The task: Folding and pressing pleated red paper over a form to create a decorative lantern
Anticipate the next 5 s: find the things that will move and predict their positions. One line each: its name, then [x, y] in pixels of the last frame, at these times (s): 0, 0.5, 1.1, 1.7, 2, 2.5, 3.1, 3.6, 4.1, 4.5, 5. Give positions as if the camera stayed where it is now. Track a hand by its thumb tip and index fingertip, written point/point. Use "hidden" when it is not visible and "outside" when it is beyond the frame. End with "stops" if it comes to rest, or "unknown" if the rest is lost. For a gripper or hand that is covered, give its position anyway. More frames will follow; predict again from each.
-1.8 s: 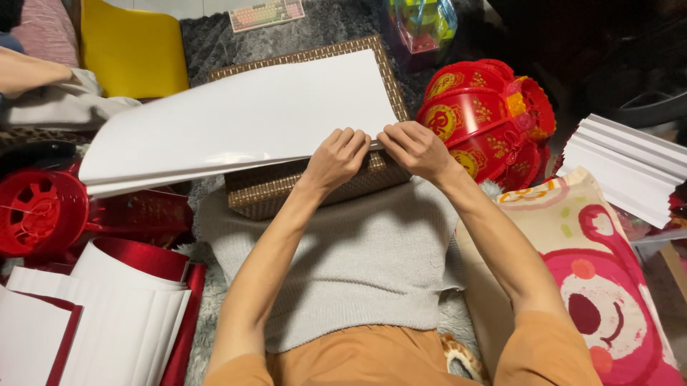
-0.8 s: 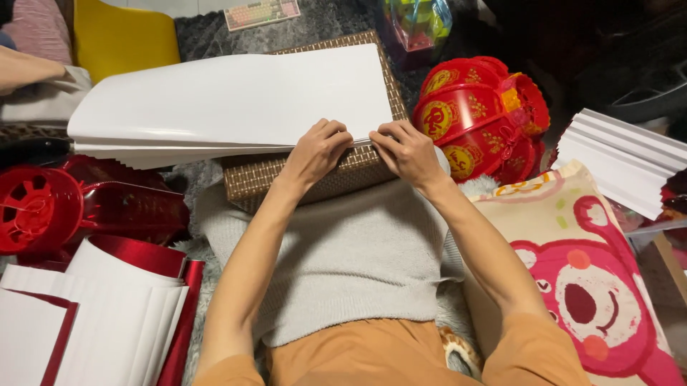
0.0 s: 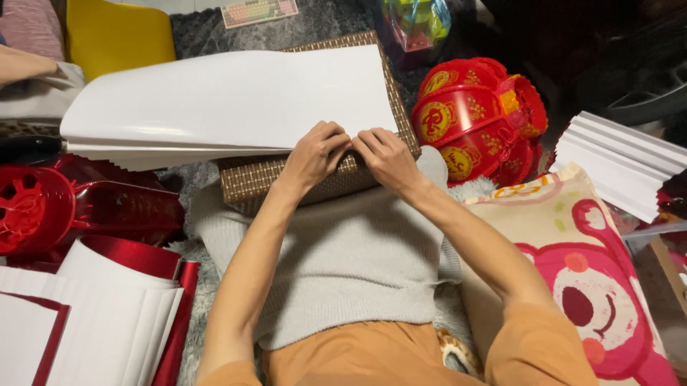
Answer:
pleated red paper sheet with white back: [236, 107] [237, 107] [256, 109] [257, 109] [261, 107] [305, 108] [307, 105] [333, 100] [347, 94] [353, 91] [353, 93]
left hand: [347, 144]/[349, 144] [349, 143]/[347, 146] [368, 141]/[364, 140] [361, 144]/[357, 143] [316, 149]/[314, 151] [327, 152]/[325, 150] [299, 153]/[297, 151] [301, 159]/[293, 158] [294, 156]/[290, 154] [251, 165]/[245, 163] [171, 180]/[167, 180]
right hand: [359, 145]/[355, 141] [385, 138]/[383, 138] [370, 134]/[367, 133] [369, 143]/[366, 140] [367, 143]/[367, 141] [347, 150]/[345, 143] [342, 146]/[345, 145] [312, 160]/[316, 154] [321, 151]/[323, 150] stops

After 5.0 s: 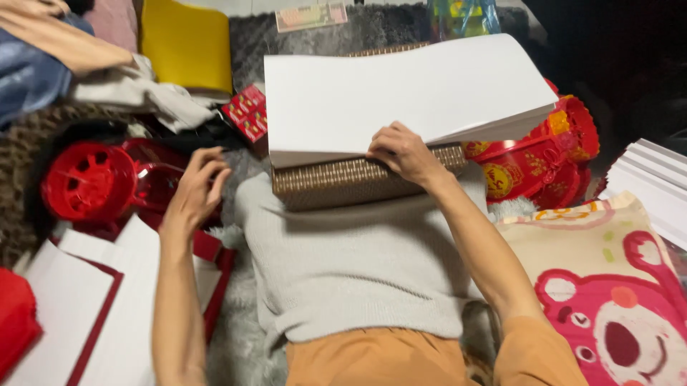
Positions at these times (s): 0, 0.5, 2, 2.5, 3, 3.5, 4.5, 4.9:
pleated red paper sheet with white back: [406, 102] [381, 110] [351, 113] [351, 116] [355, 114] [331, 121] [360, 116] [366, 117]
left hand: [229, 169]/[225, 169] [332, 139]/[331, 118] [335, 150]/[321, 144] [326, 163]/[304, 147] [316, 154]/[291, 149] [345, 159]/[328, 145] [366, 164]/[340, 149] [313, 163]/[286, 149]
right hand: [368, 154]/[371, 153] [337, 161]/[344, 157] [383, 141]/[385, 133] [399, 148]/[413, 131] [396, 150]/[411, 139] [414, 157]/[432, 135] [387, 153]/[396, 144] [399, 148]/[409, 135]

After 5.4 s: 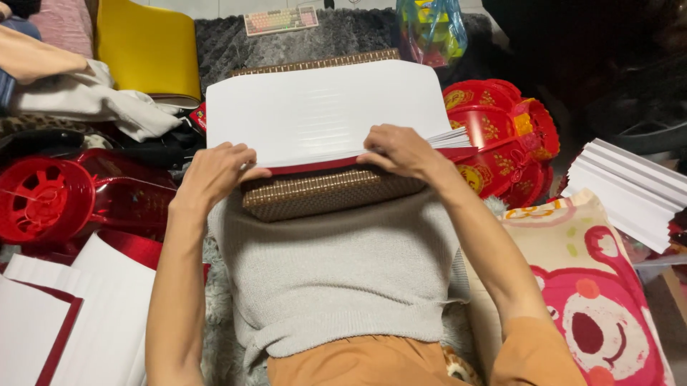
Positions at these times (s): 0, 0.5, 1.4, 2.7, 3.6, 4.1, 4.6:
pleated red paper sheet with white back: [327, 123] [314, 137] [311, 128] [321, 162] [344, 201] [333, 203] [306, 211]
left hand: [270, 173]/[248, 168] [298, 188]/[268, 172] [294, 170]/[268, 167] [300, 180]/[283, 156] [318, 192]/[310, 193] [332, 179]/[326, 176] [323, 181]/[320, 177]
right hand: [359, 159]/[370, 154] [383, 169]/[405, 152] [384, 158]/[387, 152] [440, 171]/[416, 133] [353, 183]/[349, 173] [348, 187]/[347, 175] [355, 179]/[350, 175]

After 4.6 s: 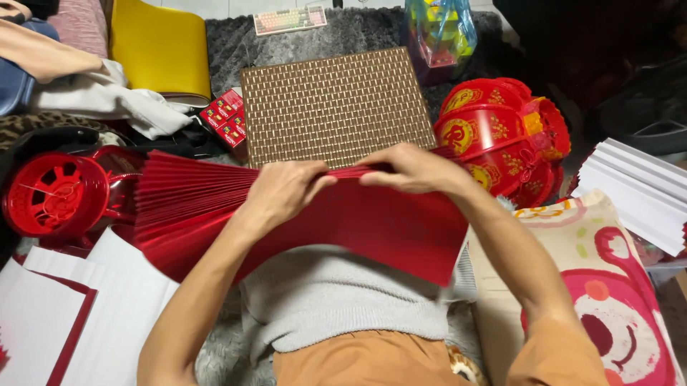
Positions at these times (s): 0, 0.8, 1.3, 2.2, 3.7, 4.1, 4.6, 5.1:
pleated red paper sheet with white back: [311, 209] [296, 221] [280, 206] [248, 214] [291, 218] [291, 205] [276, 205] [277, 207]
left hand: [329, 180]/[325, 176] [326, 188]/[324, 183] [335, 181]/[325, 178] [360, 176]/[349, 181] [366, 146]/[359, 141] [381, 166]/[376, 145] [374, 165]/[371, 160] [389, 180]/[386, 173]
right hand: [359, 178]/[355, 174] [370, 184]/[368, 174] [372, 184]/[369, 171] [377, 185]/[370, 180] [407, 156]/[417, 123] [401, 168]/[414, 131] [398, 176]/[421, 141] [399, 182]/[413, 152]

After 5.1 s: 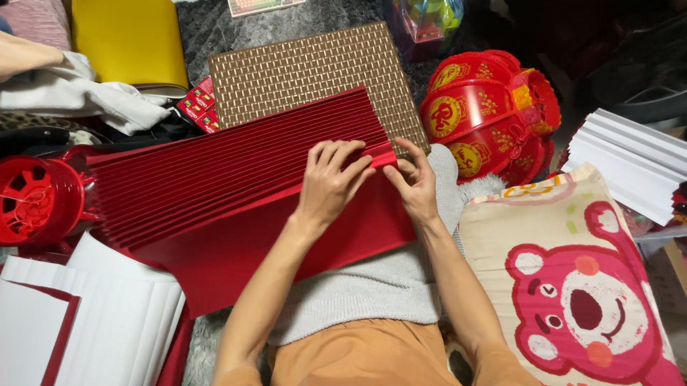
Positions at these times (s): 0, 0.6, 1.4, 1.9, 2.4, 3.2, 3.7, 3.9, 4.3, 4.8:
pleated red paper sheet with white back: [258, 202] [253, 203] [254, 205] [259, 205] [258, 188] [280, 175] [274, 180] [274, 176] [274, 178] [268, 182]
left hand: [373, 168]/[369, 160] [369, 168]/[367, 167] [373, 167]/[369, 164] [379, 169]/[371, 171] [355, 178]/[352, 173] [324, 175]/[319, 175] [330, 180]/[327, 182] [328, 176]/[325, 180] [351, 182]/[345, 171] [351, 164]/[347, 169]
right hand: [385, 168]/[398, 136] [389, 167]/[386, 156] [387, 161]/[386, 160] [385, 166]/[382, 165] [399, 165]/[397, 166] [413, 168]/[408, 168] [375, 180]/[370, 171] [371, 172]/[365, 168] [372, 173]/[367, 171] [369, 161]/[371, 161]

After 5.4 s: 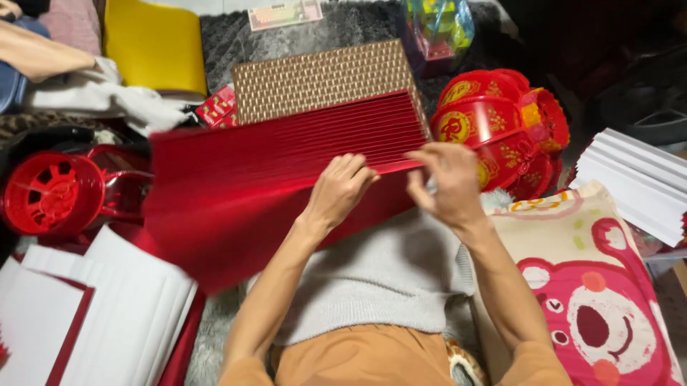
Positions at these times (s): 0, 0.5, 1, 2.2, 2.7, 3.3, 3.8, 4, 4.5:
pleated red paper sheet with white back: [290, 188] [311, 180] [341, 180] [391, 158] [355, 160] [334, 158] [334, 155] [335, 155] [332, 161]
left hand: [378, 173]/[369, 177] [351, 180]/[343, 179] [335, 188]/[323, 190] [301, 180]/[282, 185] [238, 180]/[226, 180] [300, 159]/[297, 148] [315, 158]/[314, 143] [314, 157]/[313, 144] [315, 165]/[311, 149]
right hand: [415, 172]/[410, 156] [397, 174]/[400, 172] [438, 176]/[437, 170] [396, 161]/[401, 162] [366, 159]/[370, 157] [357, 145]/[356, 141] [365, 146]/[361, 139] [365, 145]/[361, 139] [363, 151]/[361, 144]

